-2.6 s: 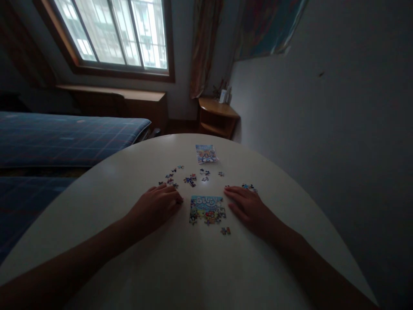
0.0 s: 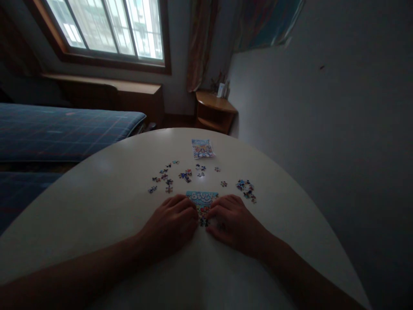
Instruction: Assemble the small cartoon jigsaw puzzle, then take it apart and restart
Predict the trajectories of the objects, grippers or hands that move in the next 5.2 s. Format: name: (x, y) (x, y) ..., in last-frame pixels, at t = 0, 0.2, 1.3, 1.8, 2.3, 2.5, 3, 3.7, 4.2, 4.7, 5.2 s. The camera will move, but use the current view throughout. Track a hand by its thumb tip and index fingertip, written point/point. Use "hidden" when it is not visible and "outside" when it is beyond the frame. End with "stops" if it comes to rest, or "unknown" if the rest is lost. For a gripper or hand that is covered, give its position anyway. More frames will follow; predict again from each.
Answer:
left hand: (195, 220)/(196, 222) (193, 220)/(197, 221) (198, 224)/(202, 225) (200, 225)/(202, 229) (197, 226)/(199, 223) (192, 217)/(198, 213) (193, 220)/(200, 214) (197, 223)/(201, 225) (196, 225)/(201, 225) (167, 189)/(165, 182) (171, 184)/(170, 182)
right hand: (210, 228)/(207, 219) (212, 228)/(206, 219) (212, 232)/(207, 225) (206, 227)/(205, 224) (202, 221)/(203, 219) (204, 219)/(203, 219) (208, 223)/(206, 216) (207, 222)/(205, 221) (206, 222)/(204, 224) (209, 223)/(203, 220) (210, 222)/(204, 218)

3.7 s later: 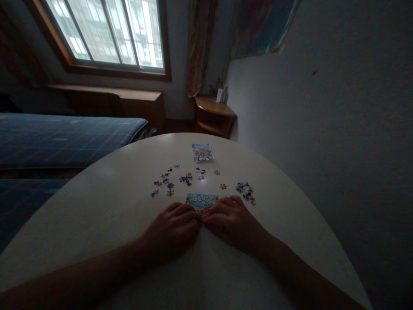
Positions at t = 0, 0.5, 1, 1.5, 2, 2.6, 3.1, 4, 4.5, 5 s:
colorful jigsaw edge piece: (170, 186) (170, 186) (170, 186) (172, 185) (172, 189) (173, 191) (181, 194) (200, 211) (221, 203) (217, 212)
left hand: (198, 225)/(202, 227) (197, 227)/(202, 228) (169, 192)/(167, 186) (172, 188)/(172, 185) (172, 190)/(172, 190) (172, 193)/(172, 190) (180, 197)/(183, 190) (196, 213)/(196, 213) (198, 251)/(214, 226) (197, 251)/(215, 227)
right hand: (207, 224)/(205, 223) (207, 224)/(205, 226) (209, 226)/(203, 222) (211, 224)/(205, 220) (211, 224)/(206, 221) (211, 224)/(206, 221) (211, 225)/(206, 222) (204, 219)/(202, 208) (225, 204)/(222, 200) (219, 220)/(216, 217)

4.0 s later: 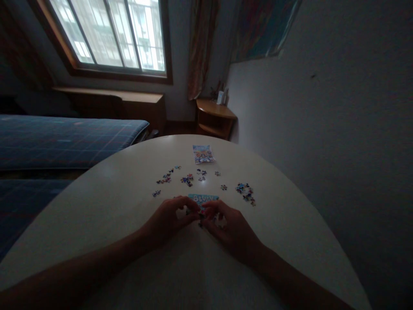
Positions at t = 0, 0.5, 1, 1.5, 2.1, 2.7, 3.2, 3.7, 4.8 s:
pastel jigsaw edge piece: hidden (221, 229) (221, 229) (221, 229) (221, 229) (221, 229) (220, 228) (217, 224) (215, 220)
colorful jigsaw edge piece: (201, 211) (221, 203) (218, 212) (216, 213) (216, 210) (217, 210) (217, 210) (217, 210) hidden
left hand: (197, 214)/(197, 214) (199, 252)/(215, 226) (198, 251)/(216, 227) (198, 250)/(214, 226) stops
right hand: (206, 220)/(203, 209) (226, 205)/(222, 201) (220, 221)/(217, 218) (220, 223)/(217, 217) (222, 220)/(216, 212) (225, 221)/(217, 220) (225, 227)/(223, 225) (225, 228)/(223, 227) (221, 230)/(217, 233)

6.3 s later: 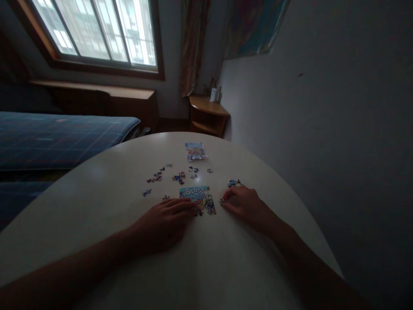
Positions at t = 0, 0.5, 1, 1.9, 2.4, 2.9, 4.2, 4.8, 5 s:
blue and orange jigsaw piece: (221, 201) (209, 205) (201, 216) (198, 220) stops
reddish patterned jigsaw piece: (166, 198) (166, 198) (166, 198) (166, 198) (166, 198) (166, 198) (173, 203) (175, 204) (178, 204)
left hand: (181, 225)/(197, 216) (183, 223)/(198, 216) (184, 223)/(199, 215) (183, 222)/(198, 216) (179, 207)/(188, 204) (165, 201)/(165, 199) (167, 201)/(169, 203) (174, 206)/(174, 204) (172, 207)/(178, 202)
right hand: (224, 204)/(224, 201) (214, 209)/(208, 206) (204, 220)/(199, 216) (201, 222)/(200, 222) (200, 223)/(201, 223) (207, 212)/(205, 212) stops

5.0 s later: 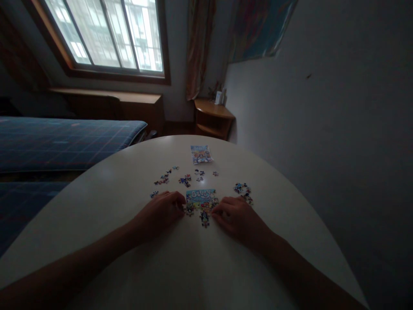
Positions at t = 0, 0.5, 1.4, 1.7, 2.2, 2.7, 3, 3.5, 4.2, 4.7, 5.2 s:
reddish patterned jigsaw piece: (185, 207) (199, 220) (212, 215) (211, 215) (210, 215) hidden hidden hidden hidden hidden hidden
left hand: (178, 210)/(184, 205) (197, 220)/(196, 221) (194, 238)/(208, 228) (194, 237)/(208, 228) (194, 237)/(208, 228) (193, 235)/(207, 227) (196, 251)/(214, 225) (200, 257)/(215, 224) (199, 253)/(215, 225) stops
right hand: (214, 215)/(212, 216) (203, 224)/(201, 221) (215, 210)/(214, 211) (214, 218)/(212, 212) (214, 219)/(209, 212) (219, 219)/(214, 215) (223, 218)/(219, 221) (246, 193)/(243, 189) (246, 203)/(243, 201) (243, 194)/(243, 189) (241, 199)/(239, 194)

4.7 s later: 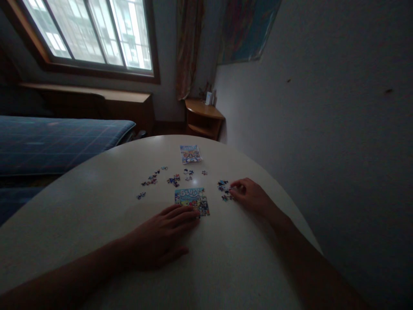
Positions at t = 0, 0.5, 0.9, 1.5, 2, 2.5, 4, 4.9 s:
blue and white jigsaw piece: (231, 189) (226, 191) (200, 205) (191, 214) (192, 212) (189, 213) hidden hidden
left hand: (186, 250)/(203, 223) (186, 249)/(202, 223) (184, 216)/(191, 213) (186, 218)/(193, 218) (177, 217)/(179, 216) (174, 218)/(176, 216) (174, 211)/(180, 196) (161, 189)/(161, 190)
right hand: (231, 191)/(231, 187) (229, 197)/(227, 191) (202, 213)/(200, 200) (195, 221)/(194, 206) (198, 220)/(193, 208) (195, 226)/(189, 215) (185, 246)/(181, 216) (198, 223)/(193, 211)

